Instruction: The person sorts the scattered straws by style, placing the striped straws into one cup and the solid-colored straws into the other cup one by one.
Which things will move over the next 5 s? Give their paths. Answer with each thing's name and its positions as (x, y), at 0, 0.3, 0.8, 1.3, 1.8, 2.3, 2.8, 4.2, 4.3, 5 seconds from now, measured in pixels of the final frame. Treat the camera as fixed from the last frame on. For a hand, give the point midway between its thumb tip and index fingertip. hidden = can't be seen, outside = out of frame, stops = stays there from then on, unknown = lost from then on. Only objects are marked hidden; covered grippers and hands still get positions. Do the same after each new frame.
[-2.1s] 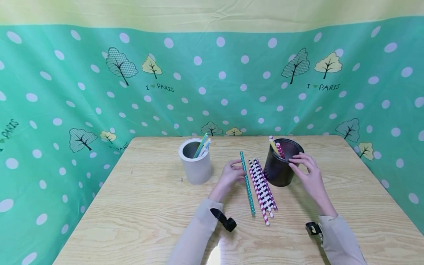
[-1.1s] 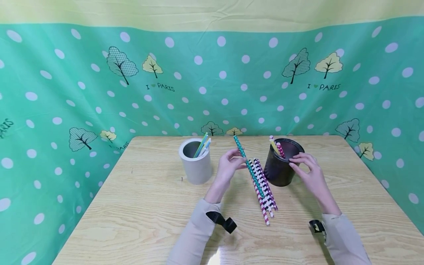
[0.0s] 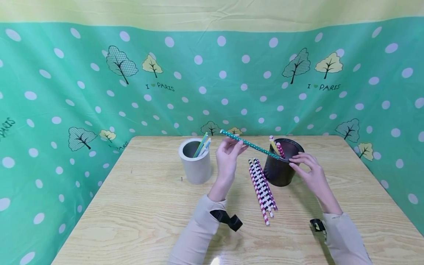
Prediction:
teal polka-dot straw: (254, 146) (257, 142) (265, 143) (270, 145) (274, 147) stops
left hand: (240, 140) (244, 136) (255, 136) (263, 138) (267, 139) (259, 151) (256, 160) (253, 179) (253, 180) (254, 183)

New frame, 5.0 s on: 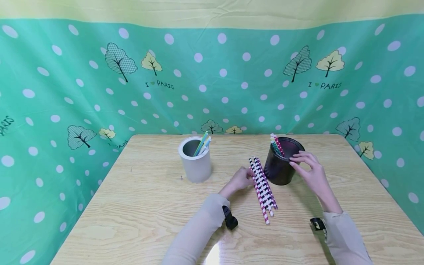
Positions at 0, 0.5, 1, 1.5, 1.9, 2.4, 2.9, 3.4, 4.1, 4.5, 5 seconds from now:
pink and white striped straw: (259, 197) (257, 195) (246, 194) (246, 193) (243, 191) (244, 187) (245, 180) (247, 170) (252, 151) (258, 141) (270, 136)
left hand: (254, 182) (253, 182) (250, 182) (248, 181) (247, 179) (247, 171) (244, 165) (242, 157) (247, 143) (253, 133) (264, 129)

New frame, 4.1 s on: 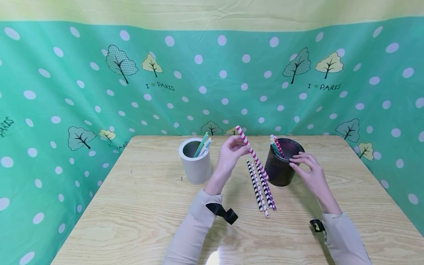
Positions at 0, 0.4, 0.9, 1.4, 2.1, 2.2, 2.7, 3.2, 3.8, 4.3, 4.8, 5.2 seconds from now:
pink and white striped straw: (252, 152) (258, 142) (270, 137) (275, 142) (280, 145) stops
left hand: (247, 144) (252, 134) (264, 130) (273, 135) (264, 148) (262, 151) (255, 160) (251, 168) (251, 175) (253, 178) stops

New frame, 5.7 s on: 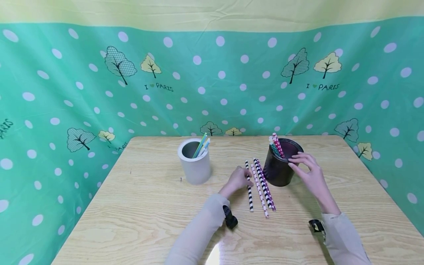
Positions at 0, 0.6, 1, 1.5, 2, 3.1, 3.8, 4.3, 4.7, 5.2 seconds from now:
black and white striped straw: (249, 186) (243, 185) (243, 184) (244, 179) (246, 174) (255, 162) (262, 144) (267, 138) (270, 138) (273, 139)
left hand: (251, 182) (246, 181) (245, 178) (245, 171) (244, 166) (253, 157) (260, 144) (265, 138) (268, 137) (272, 139)

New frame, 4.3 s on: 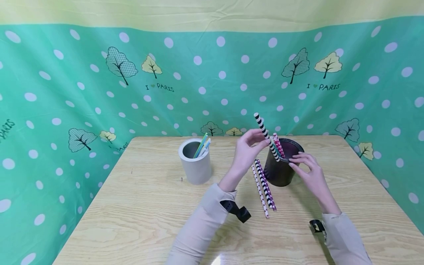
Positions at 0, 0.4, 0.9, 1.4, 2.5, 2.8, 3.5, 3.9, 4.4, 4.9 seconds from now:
black and white striped straw: (268, 138) (270, 138) (274, 139) (276, 146) (279, 149) stops
left hand: (266, 137) (269, 137) (272, 139) (271, 144) (257, 168) (255, 172) (256, 178) stops

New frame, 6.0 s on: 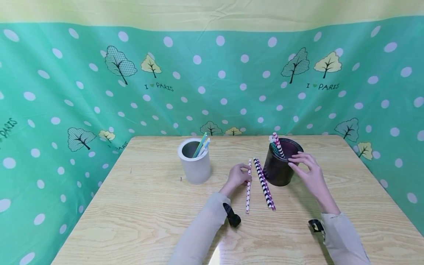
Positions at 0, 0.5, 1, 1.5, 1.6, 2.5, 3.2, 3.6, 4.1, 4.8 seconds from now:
white straw with red hearts: (248, 186) (250, 180) (250, 176) (253, 170) (253, 168) (257, 150) (261, 131) (266, 128) (271, 128) (279, 142)
left hand: (250, 175) (245, 166) (246, 163) (248, 158) (249, 157) (251, 143) (255, 126) (262, 124) (269, 124) (272, 132)

